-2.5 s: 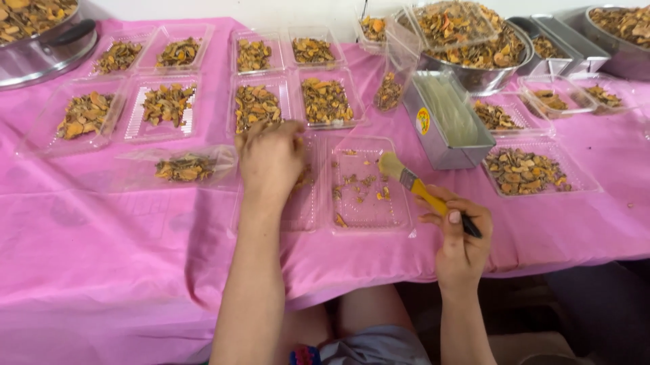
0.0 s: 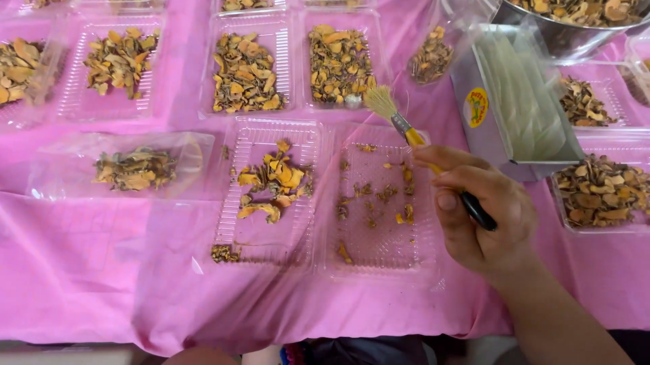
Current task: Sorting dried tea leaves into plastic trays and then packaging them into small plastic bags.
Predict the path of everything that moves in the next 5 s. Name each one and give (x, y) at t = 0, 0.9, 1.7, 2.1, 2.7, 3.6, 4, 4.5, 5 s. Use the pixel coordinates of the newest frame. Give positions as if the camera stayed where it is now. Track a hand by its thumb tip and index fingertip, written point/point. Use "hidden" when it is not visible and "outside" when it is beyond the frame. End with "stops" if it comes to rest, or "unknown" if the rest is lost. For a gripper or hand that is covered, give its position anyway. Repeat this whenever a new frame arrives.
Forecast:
yellow and black paintbrush: (421, 148) (431, 155) (410, 163) (431, 179) (447, 204) (445, 190) (472, 196) (457, 206) (453, 188)
small dried tea piece: hidden hidden hidden hidden hidden hidden (370, 161) (359, 151) (364, 143)
right hand: (445, 196)/(445, 180) (447, 200)/(442, 181) (431, 195)/(426, 182) (461, 213)/(458, 195) (516, 262)/(505, 232) (475, 205)/(476, 193) (531, 228)/(517, 203) (525, 250)/(503, 223) (464, 203)/(445, 186)

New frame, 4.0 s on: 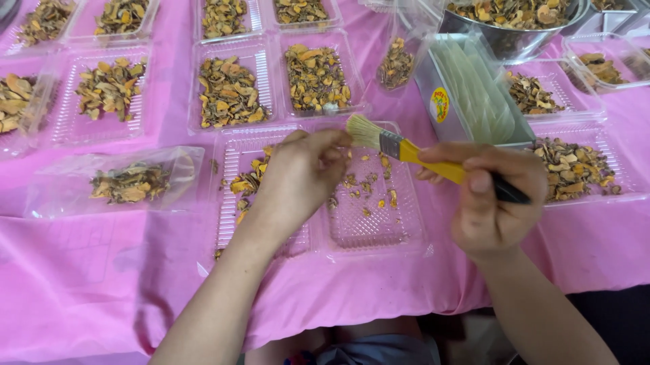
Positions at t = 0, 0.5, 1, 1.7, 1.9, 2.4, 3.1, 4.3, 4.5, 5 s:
yellow and black paintbrush: (427, 159) (415, 169) (414, 160) (423, 161) (410, 167) (395, 172) (407, 166) (401, 165) (403, 165) (398, 168)
small dried tea piece: (345, 149) (333, 140) (335, 129) hidden hidden hidden hidden hidden hidden hidden
left hand: (345, 164)/(350, 148) (331, 145)/(327, 97) (325, 140)/(324, 100) (351, 185)/(339, 188) (347, 197)/(339, 192) (324, 177)/(326, 173) (338, 178)/(326, 175) (335, 178)/(332, 179) (335, 177)/(332, 177) (334, 182)/(334, 182)
right hand: (473, 176)/(463, 161) (470, 194)/(455, 180) (423, 169)/(409, 160) (446, 156)/(433, 151) (430, 156)/(420, 156) (416, 164)/(404, 163) (434, 166)/(427, 164) (421, 162)/(414, 165) (423, 159)/(416, 164) (415, 163)/(411, 167)

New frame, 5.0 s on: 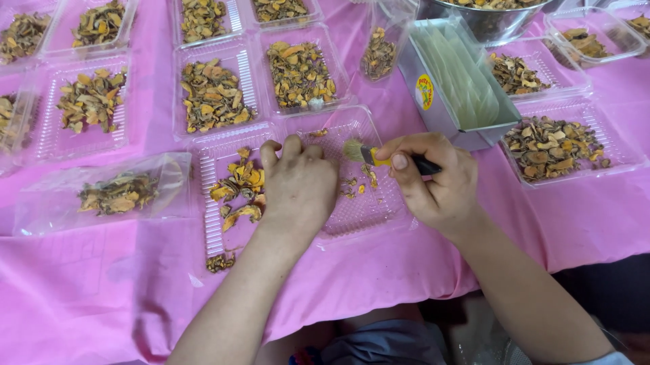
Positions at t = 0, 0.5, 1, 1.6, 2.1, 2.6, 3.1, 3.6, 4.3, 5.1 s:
yellow and black paintbrush: (384, 157) (384, 158) (386, 156) (415, 171) (372, 156) (349, 126) (368, 131) (383, 126) (382, 126) (382, 132)
small dried tea piece: hidden hidden (335, 162) (314, 134) (299, 136) hidden hidden hidden hidden hidden
left hand: (325, 176)/(325, 177) (323, 178)/(321, 178) (323, 168)/(322, 165) (309, 143)/(307, 153) (297, 139)/(304, 131) (257, 168)/(248, 142) (293, 151)/(295, 150) (297, 127)/(297, 126) (363, 172)/(363, 172) (350, 182)/(343, 180)
right hand: (400, 150)/(397, 155) (399, 152)/(396, 157) (408, 152)/(401, 155) (456, 205)/(448, 188) (411, 173)/(404, 159) (361, 122)/(349, 116) (374, 131)/(370, 125) (382, 119)/(380, 118) stops

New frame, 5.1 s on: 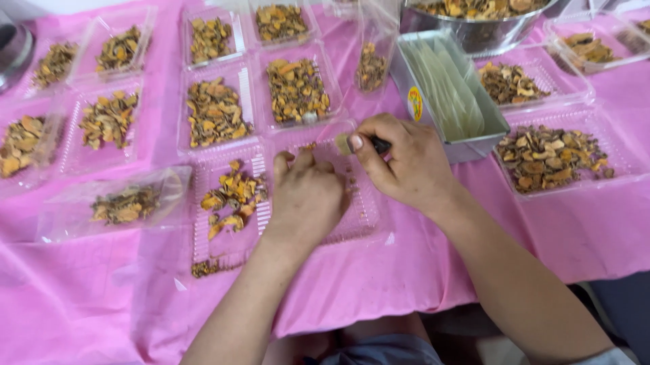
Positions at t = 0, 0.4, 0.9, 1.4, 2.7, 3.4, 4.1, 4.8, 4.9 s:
yellow and black paintbrush: (360, 143) (356, 140) (353, 146) (364, 132) (366, 147) (362, 152) (356, 152) (333, 142) (328, 148)
small dried tea piece: hidden (338, 170) (315, 146) (316, 146) hidden hidden hidden hidden hidden
left hand: (341, 191)/(334, 189) (327, 178)/(328, 175) (309, 156)/(313, 141) (305, 150)/(314, 142) (237, 170)/(241, 167) (306, 176)/(312, 177) (294, 141)/(295, 144) (286, 162)/(287, 154) (301, 174)/(301, 163)
right hand: (356, 134)/(358, 134) (358, 135)/(356, 135) (361, 133)/(357, 134) (402, 140)/(390, 137) (392, 129)/(378, 135) (381, 133)/(369, 138) (384, 149)/(366, 149) (339, 149)/(337, 145) (333, 154)/(330, 150)

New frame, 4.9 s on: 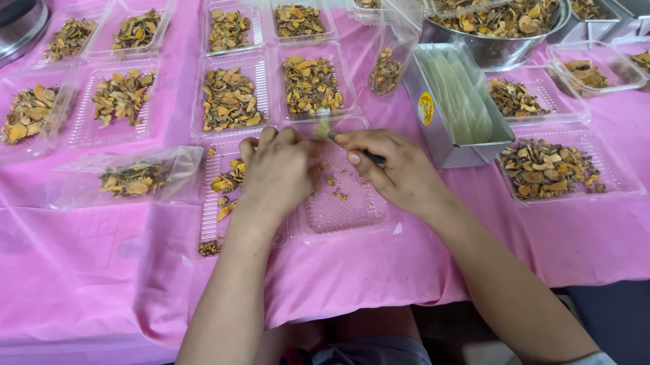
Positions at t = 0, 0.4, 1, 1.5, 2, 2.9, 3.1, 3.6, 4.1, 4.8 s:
yellow and black paintbrush: (347, 142) (347, 136) (349, 144) (339, 135) (342, 144) (376, 143) (358, 155) (378, 153) (371, 170) (382, 165)
left hand: (311, 169)/(311, 158) (303, 161)/(305, 146) (294, 154)/(294, 146) (287, 155)/(295, 144) (289, 156)/(294, 144) (298, 164)/(292, 146) (295, 165)/(291, 149) (292, 165)/(290, 150) stops
right hand: (352, 147)/(348, 144) (356, 144)/(350, 142) (372, 131)/(354, 138) (359, 136)/(348, 137) (364, 130)/(358, 123) (383, 141)/(381, 140) (379, 147)/(368, 149) (395, 144)/(391, 148) (378, 155)/(373, 156) (399, 143)/(394, 134)

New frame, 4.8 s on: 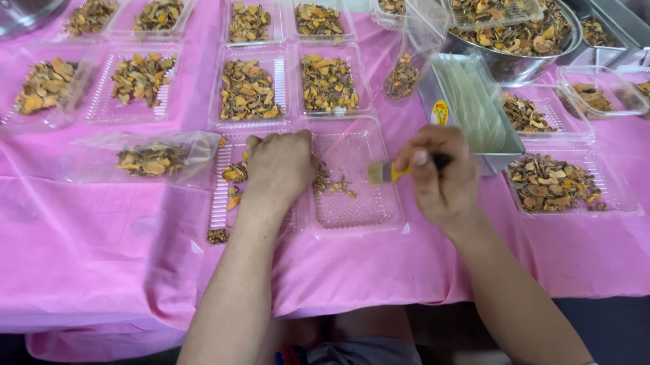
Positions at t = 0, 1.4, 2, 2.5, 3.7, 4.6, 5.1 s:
yellow and black paintbrush: (402, 168) (387, 149) (395, 146) (393, 148) (396, 146) (386, 150) (385, 152)
left hand: (307, 160)/(304, 152) (320, 195)/(313, 181) (325, 160)/(327, 157) (320, 162)/(325, 148) (305, 149)/(307, 149) (289, 160)/(294, 152) (312, 174)/(310, 168)
right hand: (422, 149)/(416, 140) (416, 135)/(408, 134) (426, 133)/(417, 132) (418, 133)/(410, 133) (429, 142)/(408, 144) (416, 151)/(410, 148) (407, 152)/(402, 151)

